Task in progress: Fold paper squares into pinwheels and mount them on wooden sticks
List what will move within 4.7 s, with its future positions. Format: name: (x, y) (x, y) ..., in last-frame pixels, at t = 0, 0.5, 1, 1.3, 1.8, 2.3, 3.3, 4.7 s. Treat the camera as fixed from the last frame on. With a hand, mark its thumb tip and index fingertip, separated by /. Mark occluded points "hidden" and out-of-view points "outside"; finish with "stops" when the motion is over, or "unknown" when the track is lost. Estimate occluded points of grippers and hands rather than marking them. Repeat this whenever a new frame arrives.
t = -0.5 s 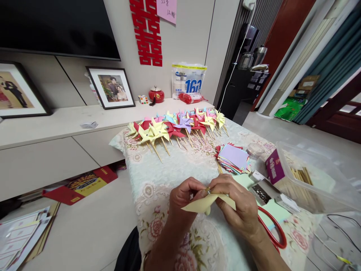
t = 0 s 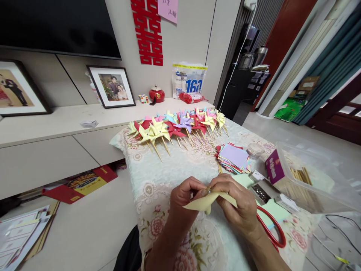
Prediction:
yellow paper pinwheel: (209, 200) (208, 198) (207, 199) (207, 198) (209, 197) (211, 192) outside outside
left hand: (207, 189)/(206, 195) (206, 188)/(205, 194) (205, 189)/(205, 195) (204, 189)/(205, 194) (207, 193)/(207, 196) (213, 205)/(214, 193) outside outside
right hand: (217, 191)/(212, 195) (214, 190)/(211, 188) (216, 190)/(207, 189) (215, 189)/(207, 188) (215, 189)/(210, 190) (215, 191)/(216, 197) outside outside

